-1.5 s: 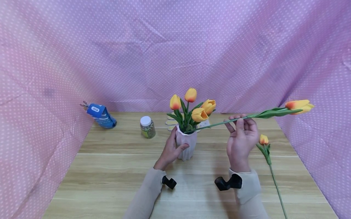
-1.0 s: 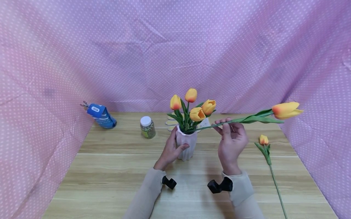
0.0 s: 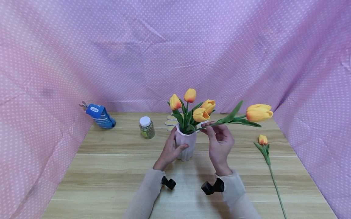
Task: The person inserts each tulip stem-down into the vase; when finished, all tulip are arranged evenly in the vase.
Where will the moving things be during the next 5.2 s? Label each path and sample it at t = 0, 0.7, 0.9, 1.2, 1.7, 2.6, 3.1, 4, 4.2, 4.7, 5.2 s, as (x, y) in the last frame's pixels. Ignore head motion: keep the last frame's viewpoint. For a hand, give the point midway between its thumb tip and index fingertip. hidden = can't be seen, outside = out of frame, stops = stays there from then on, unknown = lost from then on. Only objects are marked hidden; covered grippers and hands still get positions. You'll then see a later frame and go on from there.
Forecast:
yellow-orange artificial tulip: (230, 120) (216, 121) (216, 121) (216, 121) (216, 121) (212, 127) (200, 126) (190, 124) (188, 122) (193, 124) (193, 124)
right hand: (207, 125) (197, 129) (196, 131) (209, 129) (229, 122) (226, 130) (208, 133) (197, 136) (196, 134) (201, 137) (230, 135)

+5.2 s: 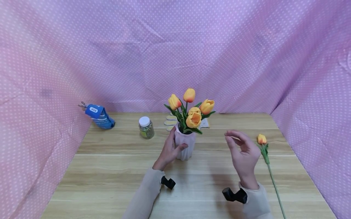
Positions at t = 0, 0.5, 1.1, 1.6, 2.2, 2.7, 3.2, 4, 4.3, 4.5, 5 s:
yellow-orange artificial tulip: (268, 162) (268, 162) (268, 162) (268, 162) (268, 162) (268, 162) (268, 161) (266, 160) (264, 159) (263, 158) (262, 156)
right hand: (229, 135) (260, 134) (270, 141) (276, 152) (269, 162) (268, 167) (269, 171) (267, 169) (264, 166) (263, 165) (260, 163)

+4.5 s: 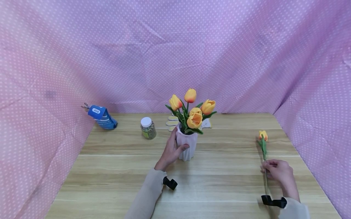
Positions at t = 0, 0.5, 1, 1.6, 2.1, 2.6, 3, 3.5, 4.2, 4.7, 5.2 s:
yellow-orange artificial tulip: (265, 159) (264, 157) (265, 156) (265, 154) (268, 151) (271, 148) (273, 144) (273, 136) (269, 124) (266, 116) (262, 110)
right hand: (266, 166) (263, 164) (263, 161) (263, 158) (265, 154) (267, 151) (269, 146) (269, 139) (262, 127) (259, 119) (254, 112)

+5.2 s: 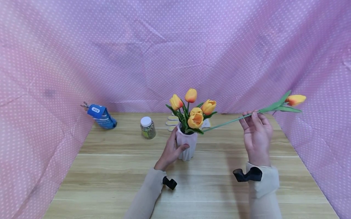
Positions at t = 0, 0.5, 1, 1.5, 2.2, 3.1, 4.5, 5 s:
yellow-orange artificial tulip: (263, 111) (259, 108) (253, 110) (242, 115) (227, 116) (218, 116) stops
right hand: (255, 112) (248, 110) (236, 114) (222, 119) (207, 125) (212, 125) (221, 120) (226, 121)

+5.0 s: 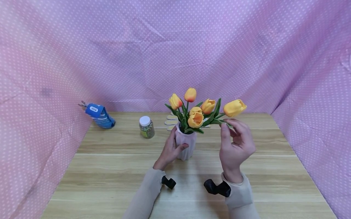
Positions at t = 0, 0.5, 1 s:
yellow-orange artificial tulip: (216, 117) (213, 114) (210, 111)
right hand: (225, 121) (220, 121) (216, 121)

